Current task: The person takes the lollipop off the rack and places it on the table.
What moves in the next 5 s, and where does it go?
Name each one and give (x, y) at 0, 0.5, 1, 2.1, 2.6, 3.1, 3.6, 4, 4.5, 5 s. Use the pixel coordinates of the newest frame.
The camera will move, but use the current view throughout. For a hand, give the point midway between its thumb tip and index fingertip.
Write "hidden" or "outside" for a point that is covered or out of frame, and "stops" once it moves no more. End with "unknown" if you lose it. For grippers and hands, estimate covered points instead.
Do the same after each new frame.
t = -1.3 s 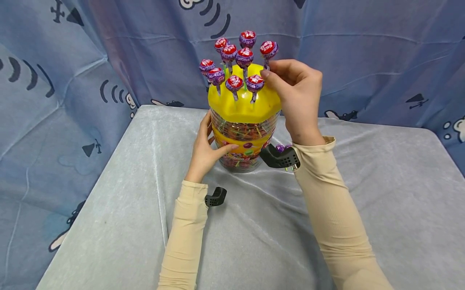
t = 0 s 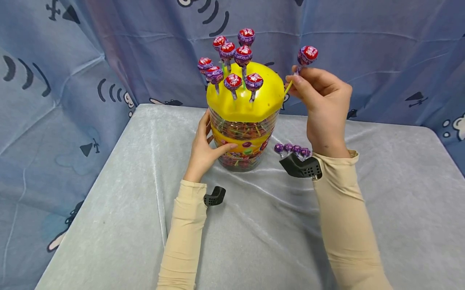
purple lollipop with yellow stick: (305, 59) (321, 92) (327, 118) (319, 145) (314, 155) stops
right hand: (301, 75) (317, 103) (324, 126) (322, 152) (320, 161) (320, 162) (319, 163) (322, 163) (323, 160) (322, 146)

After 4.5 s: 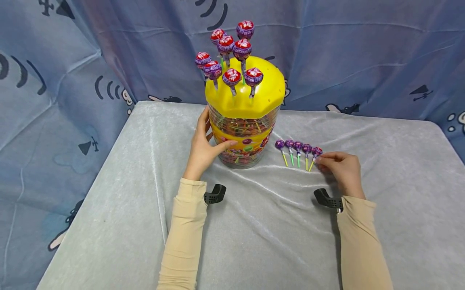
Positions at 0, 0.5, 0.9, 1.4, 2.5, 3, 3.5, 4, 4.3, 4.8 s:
purple lollipop with yellow stick: (254, 81) (254, 81) (254, 81) (254, 81) (255, 81) (255, 74) (274, 67) (293, 83) (309, 96) (328, 116)
right hand: (325, 157) (324, 142) (307, 125) (275, 105) (260, 92) (261, 85) (273, 80) (293, 96) (309, 106) (327, 123)

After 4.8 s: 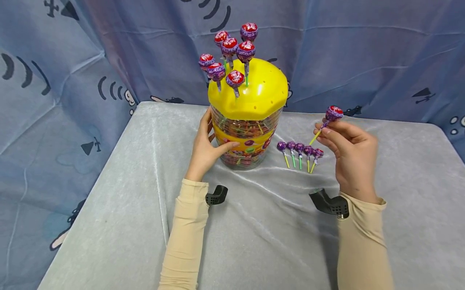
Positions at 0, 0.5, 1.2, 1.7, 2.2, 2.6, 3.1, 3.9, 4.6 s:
purple lollipop with yellow stick: (331, 118) (333, 136) (332, 152) (327, 158) (327, 159) stops
right hand: (330, 125) (335, 141) (336, 157) (334, 163) (335, 163) (334, 164) (335, 163) (330, 127) (291, 85)

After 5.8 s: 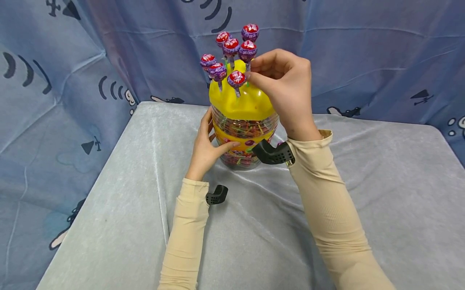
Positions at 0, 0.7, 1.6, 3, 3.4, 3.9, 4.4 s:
purple lollipop with green stick: (248, 56) (257, 45) (312, 81) (341, 132) (345, 142) (346, 152) (339, 162)
right hand: (256, 70) (263, 61) (312, 94) (342, 139) (345, 148) (348, 159) (345, 168)

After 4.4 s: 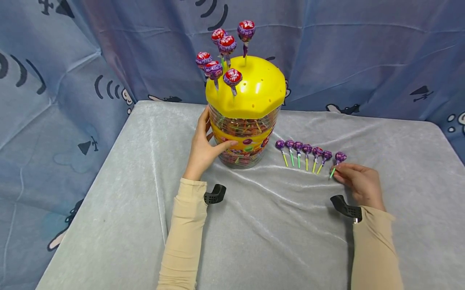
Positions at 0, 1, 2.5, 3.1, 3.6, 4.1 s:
purple lollipop with yellow stick: (246, 35) (246, 35) (246, 35) (246, 35) (247, 35) (256, 28)
right hand: (344, 166) (340, 167) (298, 88) (265, 60) (251, 54) (256, 48)

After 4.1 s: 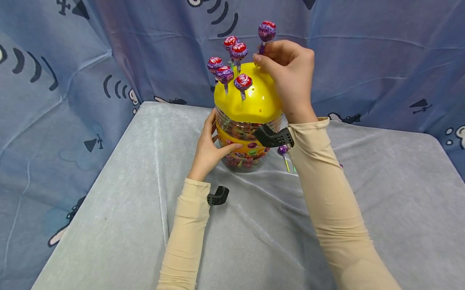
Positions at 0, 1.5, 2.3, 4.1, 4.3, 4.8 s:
purple lollipop with yellow stick: (266, 36) (296, 75) (305, 146) (293, 178) stops
right hand: (265, 55) (292, 91) (306, 157) (302, 185) (304, 182) (302, 169)

